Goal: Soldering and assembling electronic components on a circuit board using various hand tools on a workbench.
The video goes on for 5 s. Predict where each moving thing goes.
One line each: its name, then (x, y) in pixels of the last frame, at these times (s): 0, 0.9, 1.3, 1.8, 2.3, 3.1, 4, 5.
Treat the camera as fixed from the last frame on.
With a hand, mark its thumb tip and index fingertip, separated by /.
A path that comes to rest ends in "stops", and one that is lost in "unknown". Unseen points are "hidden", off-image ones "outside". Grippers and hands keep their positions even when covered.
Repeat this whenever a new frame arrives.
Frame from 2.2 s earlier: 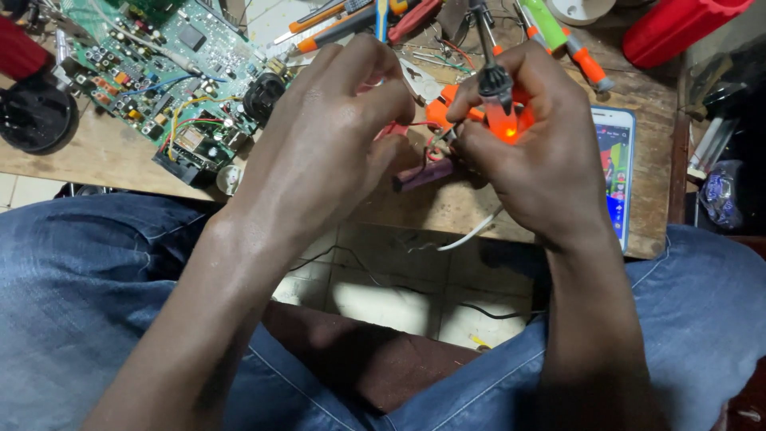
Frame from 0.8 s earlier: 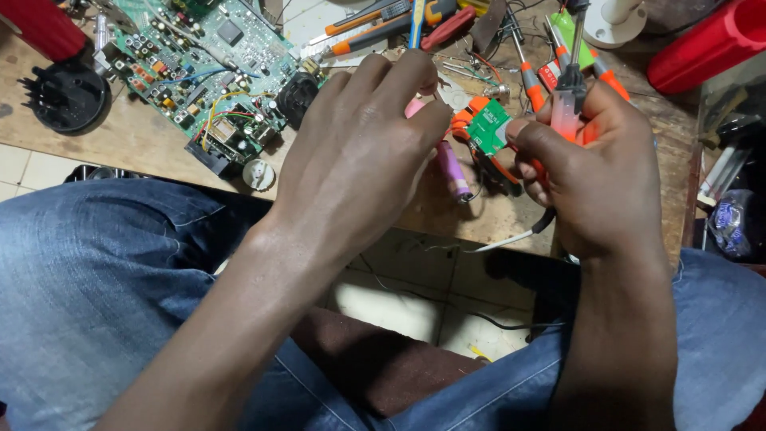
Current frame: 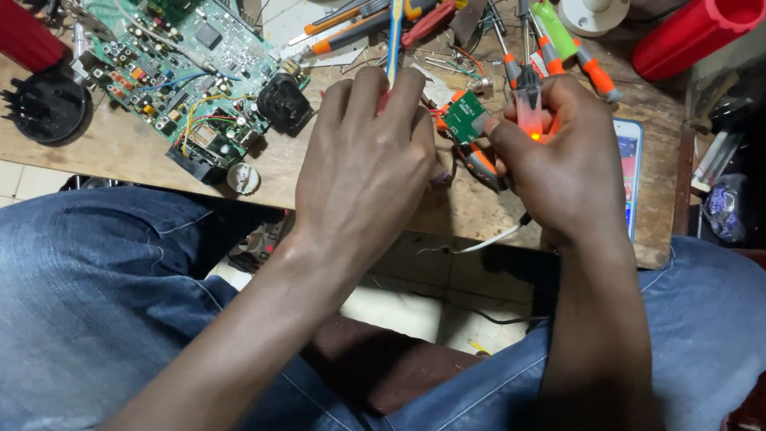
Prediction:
soldering iron with orange handle: (527, 86) (521, 89) (518, 92) (511, 96) (499, 102) (507, 97) (504, 100) (553, 81)
left hand: (412, 132)/(408, 128) (436, 143)/(444, 139) (437, 140)/(445, 142) (434, 143)/(448, 145) (439, 145)/(450, 143) (446, 142)/(453, 151) (442, 147)/(444, 148) (442, 126)/(456, 138)
right hand: (491, 120)/(514, 129) (479, 122)/(494, 124) (478, 126)/(488, 122) (477, 130)/(478, 117) (472, 132)/(510, 151) (472, 133)/(473, 117) (467, 142)/(479, 127) (502, 118)/(512, 104)

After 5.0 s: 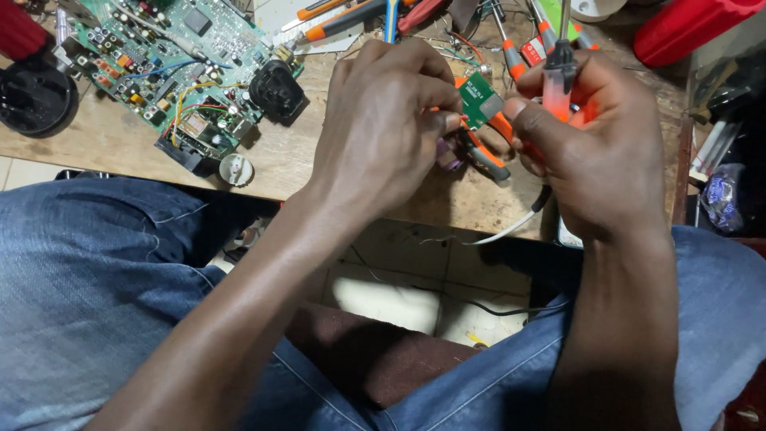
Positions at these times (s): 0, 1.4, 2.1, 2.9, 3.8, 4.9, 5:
soldering iron with orange handle: (560, 65) (531, 94) (515, 96) (538, 87) (528, 88) (537, 76) (543, 73)
small green USB circuit board: (479, 101) (472, 101) (470, 95) (471, 107) (472, 107) (464, 104) (461, 100)
left hand: (445, 113)/(459, 124) (431, 123)/(449, 126) (439, 115)/(448, 116) (451, 117)/(454, 134) (449, 128)/(446, 132) (432, 119)/(448, 99) (429, 117)/(443, 104)
right hand: (506, 104)/(517, 88) (484, 120)/(496, 101) (477, 114)/(488, 106) (487, 119)/(519, 110) (472, 132)/(499, 113) (474, 126)/(503, 106) (474, 123)/(512, 104)

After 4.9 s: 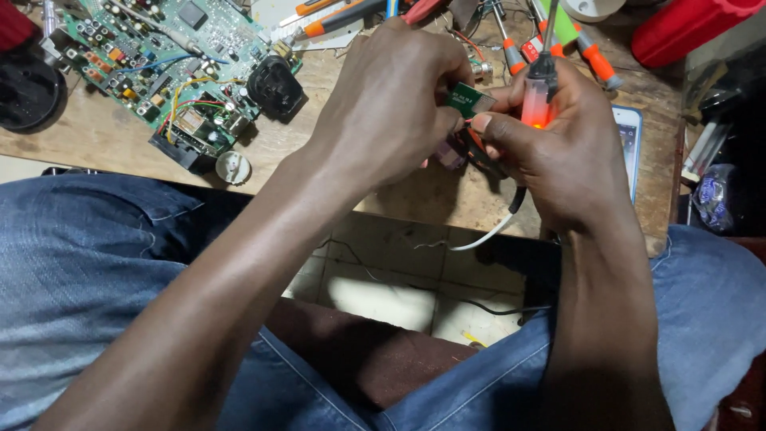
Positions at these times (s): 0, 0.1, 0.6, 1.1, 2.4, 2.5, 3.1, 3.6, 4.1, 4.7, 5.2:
soldering iron with orange handle: (542, 73) (548, 69) (548, 68) (546, 70) (551, 68) (552, 69) (587, 145) (532, 221) (521, 219) stops
small green USB circuit board: (468, 101) (466, 96) (461, 83) stops
left hand: (436, 116)/(452, 96) (433, 113)/(447, 100) (438, 105)/(436, 96) (446, 105)/(457, 93) (448, 104)/(459, 101) (449, 105)/(462, 91) (451, 109)/(455, 94) (455, 102)/(451, 96) (450, 102)/(442, 96) (454, 99)/(456, 94) (452, 105)/(457, 103)
right hand: (478, 123)/(508, 103) (478, 120)/(517, 101) (479, 109)/(516, 98) (474, 105)/(500, 91) (475, 106)/(518, 100) (473, 107)/(524, 101) (554, 172)/(546, 146) (523, 239)/(535, 237) (511, 236)/(521, 237) (512, 237)/(519, 240) (511, 239)/(519, 246)

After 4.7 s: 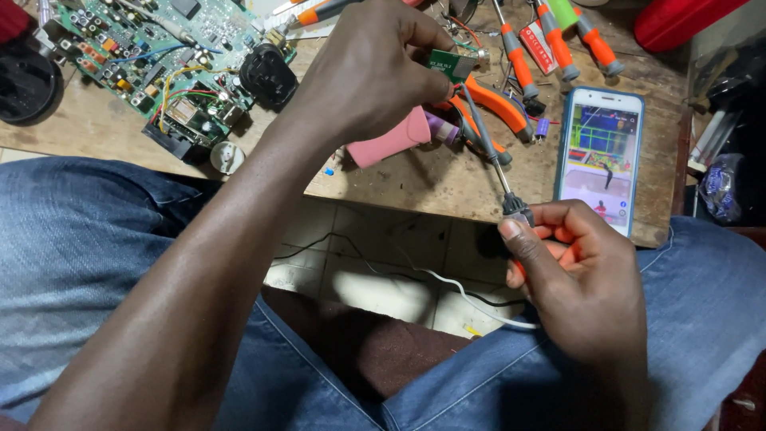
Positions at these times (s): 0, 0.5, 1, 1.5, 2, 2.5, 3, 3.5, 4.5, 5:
soldering iron with orange handle: (516, 210) (515, 211) (514, 211) (515, 212) (509, 213) (506, 214) (505, 214) stops
right hand: (508, 227)/(515, 230) (507, 228)/(515, 236) (506, 230)/(514, 236) (506, 230)/(517, 238) (500, 229)/(509, 240) (497, 229)/(506, 244) (495, 230)/(503, 242) stops

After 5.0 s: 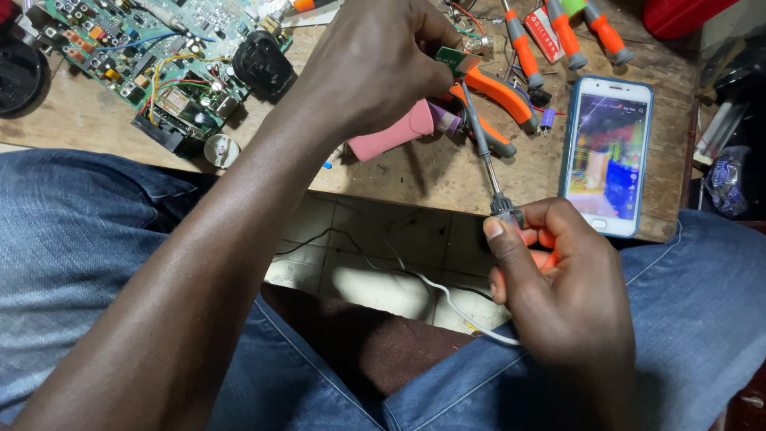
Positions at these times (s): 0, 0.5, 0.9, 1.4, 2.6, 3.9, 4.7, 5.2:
small green USB circuit board: (456, 62) (454, 58) (450, 52) stops
left hand: (443, 87)/(459, 79) (448, 87)/(448, 67) (439, 79)/(438, 57) (441, 75)/(449, 39) (435, 79)/(448, 43) (437, 80)/(444, 58) (435, 76)/(431, 52) (439, 79)/(441, 49)
right hand: (493, 225)/(504, 243) (492, 223)/(505, 238) (488, 221)/(501, 235) (493, 217)/(502, 233) (486, 219)/(506, 235) (482, 216)/(494, 234) stops

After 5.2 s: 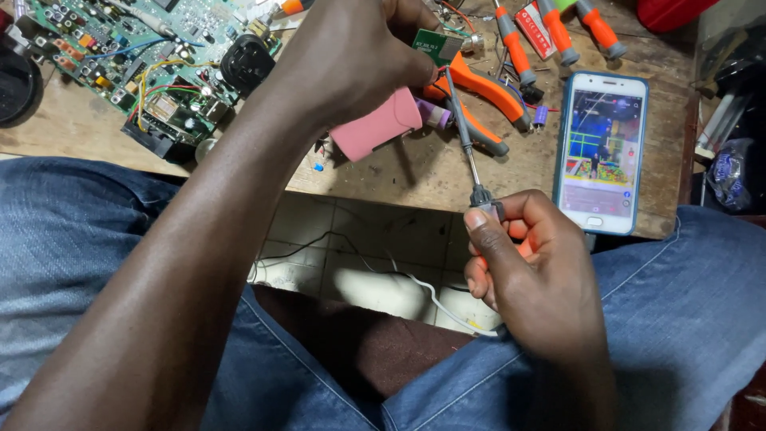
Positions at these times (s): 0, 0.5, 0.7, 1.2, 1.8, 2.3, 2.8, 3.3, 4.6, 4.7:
left hand: (427, 78)/(429, 47) (425, 77)/(430, 34) (427, 78)/(423, 47) (432, 88)/(429, 51) (431, 93)/(433, 55) (431, 95)/(432, 63) (428, 85)/(430, 54) (427, 83)/(428, 52) (422, 40)/(416, 45) (422, 33)/(427, 41)
right hand: (473, 213)/(484, 231) (474, 213)/(486, 231) (476, 215)/(488, 231) (493, 214)/(496, 246) (494, 215)/(495, 252) (486, 219)/(492, 238) (482, 217)/(496, 232) (477, 218)/(494, 236) (488, 205)/(490, 240) (488, 204)/(490, 236)

